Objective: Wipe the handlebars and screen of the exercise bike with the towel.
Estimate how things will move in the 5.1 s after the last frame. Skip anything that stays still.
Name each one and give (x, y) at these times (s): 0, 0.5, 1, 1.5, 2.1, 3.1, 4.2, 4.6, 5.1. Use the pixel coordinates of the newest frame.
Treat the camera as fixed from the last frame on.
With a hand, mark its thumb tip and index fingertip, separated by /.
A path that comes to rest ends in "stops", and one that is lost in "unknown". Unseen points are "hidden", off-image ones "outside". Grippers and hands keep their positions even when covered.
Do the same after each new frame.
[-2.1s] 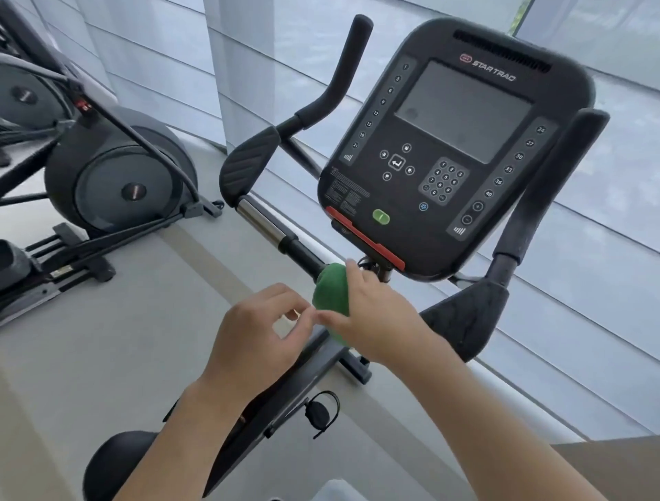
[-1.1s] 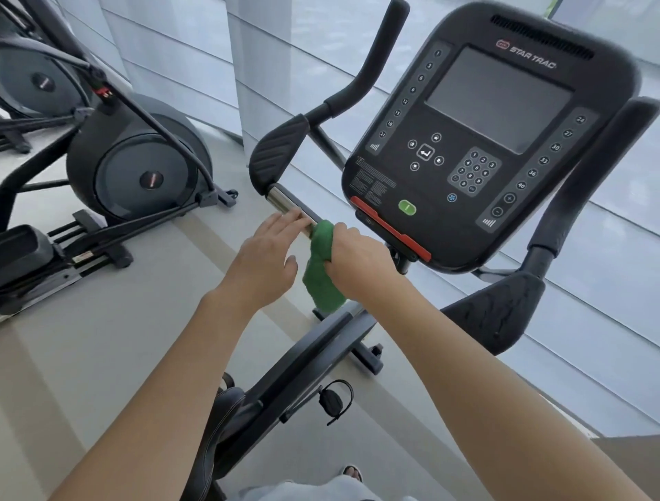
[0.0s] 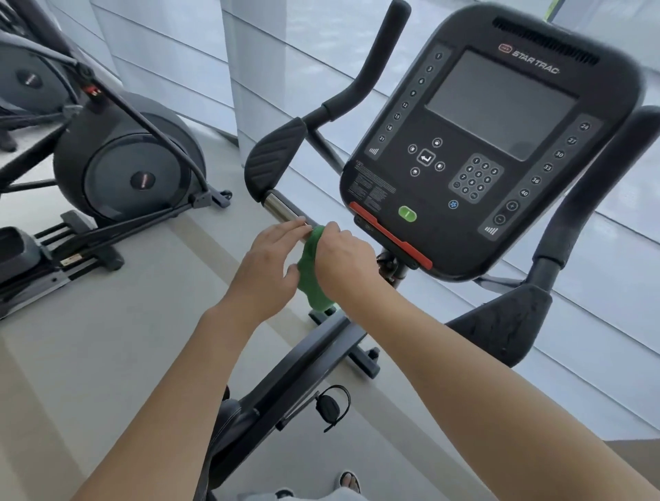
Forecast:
green towel: (310, 271) (334, 284) (366, 326) (310, 270) (366, 318) (320, 275) (381, 330) (405, 316) (544, 324)
left hand: (290, 265)/(307, 225) (297, 269)/(309, 225) (299, 268)/(309, 225) (295, 268)/(310, 224) (300, 275)/(313, 228) (292, 275)/(315, 228) (376, 327)/(377, 321) (405, 297)/(404, 285) (539, 301)/(549, 286)
right hand: (321, 267)/(335, 240) (352, 282)/(356, 261) (379, 313)/(395, 296) (322, 265)/(333, 240) (384, 312)/(388, 289) (333, 267)/(344, 245) (395, 334)/(391, 288) (437, 304)/(424, 282) (600, 321)/(594, 282)

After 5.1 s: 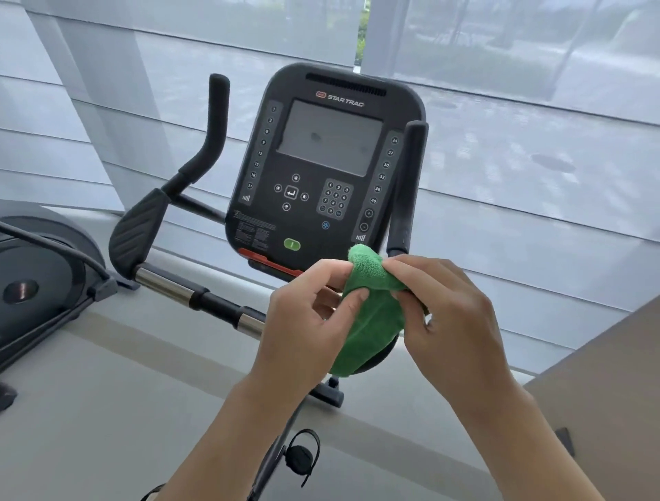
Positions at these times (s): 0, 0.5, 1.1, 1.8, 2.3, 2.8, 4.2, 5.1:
green towel: (370, 308) (353, 341) (355, 327) (359, 373) (360, 326) (363, 347) (344, 356) (366, 321)
left hand: (358, 291)/(360, 277) (335, 312)/(334, 304) (302, 330)/(305, 334) (314, 351)/(312, 331) stops
right hand: (410, 290)/(393, 263) (350, 361)/(358, 326) (372, 297)/(371, 280) (395, 384)/(371, 360) (365, 318)/(365, 289) (387, 361)/(368, 340) (363, 378)/(352, 373) (364, 307)/(363, 283)

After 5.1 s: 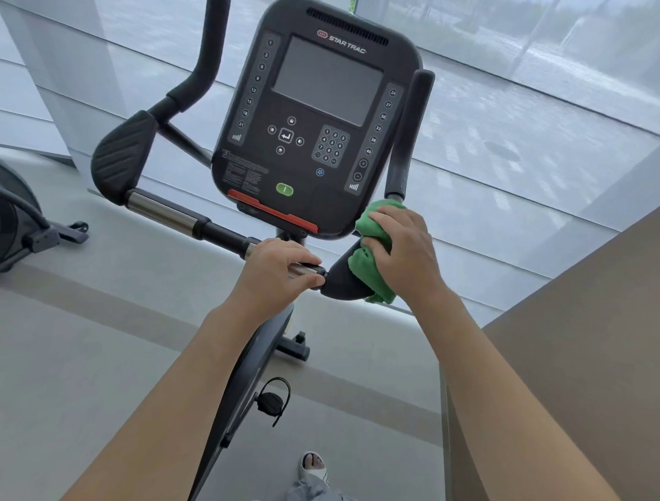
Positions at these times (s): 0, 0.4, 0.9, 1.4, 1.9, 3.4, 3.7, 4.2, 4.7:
green towel: (369, 253) (371, 264) (377, 321) (370, 254) (368, 309) (441, 234) (468, 181) (454, 99) (410, 126)
left hand: (322, 275)/(317, 259) (322, 275)/(318, 260) (322, 275)/(318, 260) (321, 274)/(317, 258) (323, 277)/(319, 261) (369, 222)/(381, 214) (386, 195)/(398, 183) (394, 177)/(401, 160) (376, 201)/(377, 186)
right hand: (370, 241)/(368, 219) (387, 266)/(373, 249) (389, 313)/(374, 295) (370, 242)/(364, 225) (383, 310)/(366, 292) (465, 235)/(447, 212) (491, 178)/(478, 156) (471, 84)/(461, 64) (399, 87)/(409, 84)

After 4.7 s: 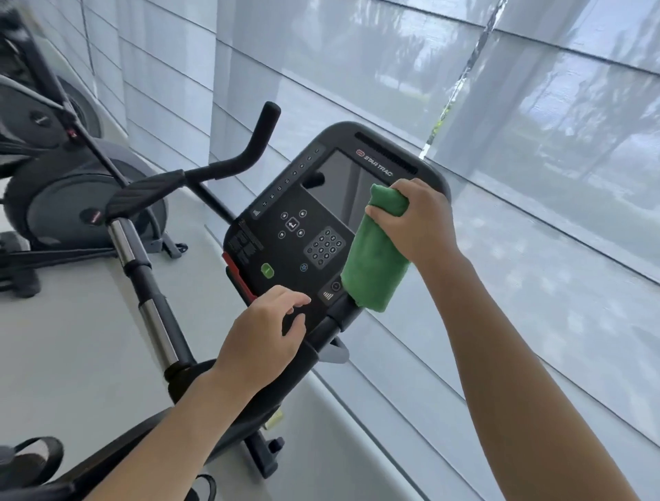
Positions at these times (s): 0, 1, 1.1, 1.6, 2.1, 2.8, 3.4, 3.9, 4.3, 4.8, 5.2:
green towel: (376, 250) (372, 248) (379, 245) (369, 230) (378, 240) (377, 240) (365, 238) (373, 244) (358, 275) (381, 258) (359, 271)
left hand: (301, 315)/(311, 299) (301, 324)/(311, 324) (303, 326)/(311, 328) (304, 328)/(308, 330) (303, 330)/(306, 330) (305, 329)/(307, 330) (304, 327)/(303, 331) (302, 326)/(301, 334) (303, 326)/(301, 336) (302, 325)/(299, 336) (296, 328)/(298, 335)
right hand: (369, 206)/(385, 207) (383, 212)/(391, 206) (383, 214)/(391, 213) (384, 204)/(407, 192) (379, 218)/(389, 207) (381, 223)/(385, 210) (391, 233)/(395, 195) (391, 254)/(393, 213) (356, 301)/(369, 271) (394, 270)/(404, 248) (350, 291)/(360, 274)

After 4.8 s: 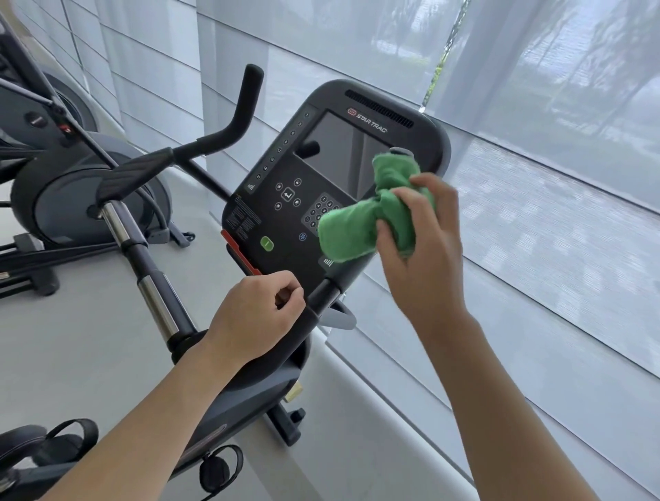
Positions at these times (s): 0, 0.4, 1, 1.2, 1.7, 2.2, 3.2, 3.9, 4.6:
green towel: (373, 211) (355, 230) (343, 255) (346, 238) (315, 291) (354, 227) (355, 245) (291, 277) (238, 295)
left hand: (299, 288)/(298, 299) (294, 291)/(296, 298) (270, 305)/(279, 308) (267, 305)/(276, 308) (263, 307)/(272, 307) (265, 305)/(272, 307) (280, 308)/(285, 305) (203, 308)/(222, 307) (178, 311)/(183, 308)
right hand: (388, 222)/(397, 197) (347, 252)/(356, 234) (362, 265)/(362, 237) (339, 257)/(346, 235) (309, 318)/(318, 287) (339, 244)/(348, 227) (360, 262)/(366, 246) (292, 283)/(290, 259) (235, 296)/(241, 306)

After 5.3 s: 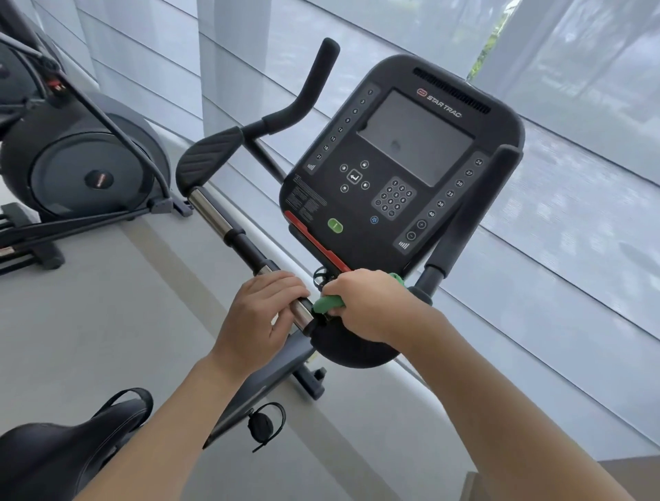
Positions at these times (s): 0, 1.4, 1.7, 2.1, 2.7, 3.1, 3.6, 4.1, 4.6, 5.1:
green towel: (332, 303) (424, 268) (447, 228) (423, 262) (410, 277) (389, 279) (386, 288) (366, 319) (367, 425) outside
left hand: (284, 303)/(303, 291) (396, 301)/(401, 289) (393, 299)/(400, 290) (392, 300)/(400, 291) (368, 306)/(378, 300) (332, 319)/(330, 319) (334, 333)/(330, 321) (328, 351)/(327, 308) (348, 449)/(358, 395) outside
right hand: (338, 304)/(333, 309) (432, 292)/(433, 266) (458, 250)/(461, 223) (432, 290)/(429, 264) (418, 305)/(414, 279) (402, 307)/(391, 284) (393, 325)/(387, 298) (373, 369)/(367, 335) (374, 461)/(367, 437) outside

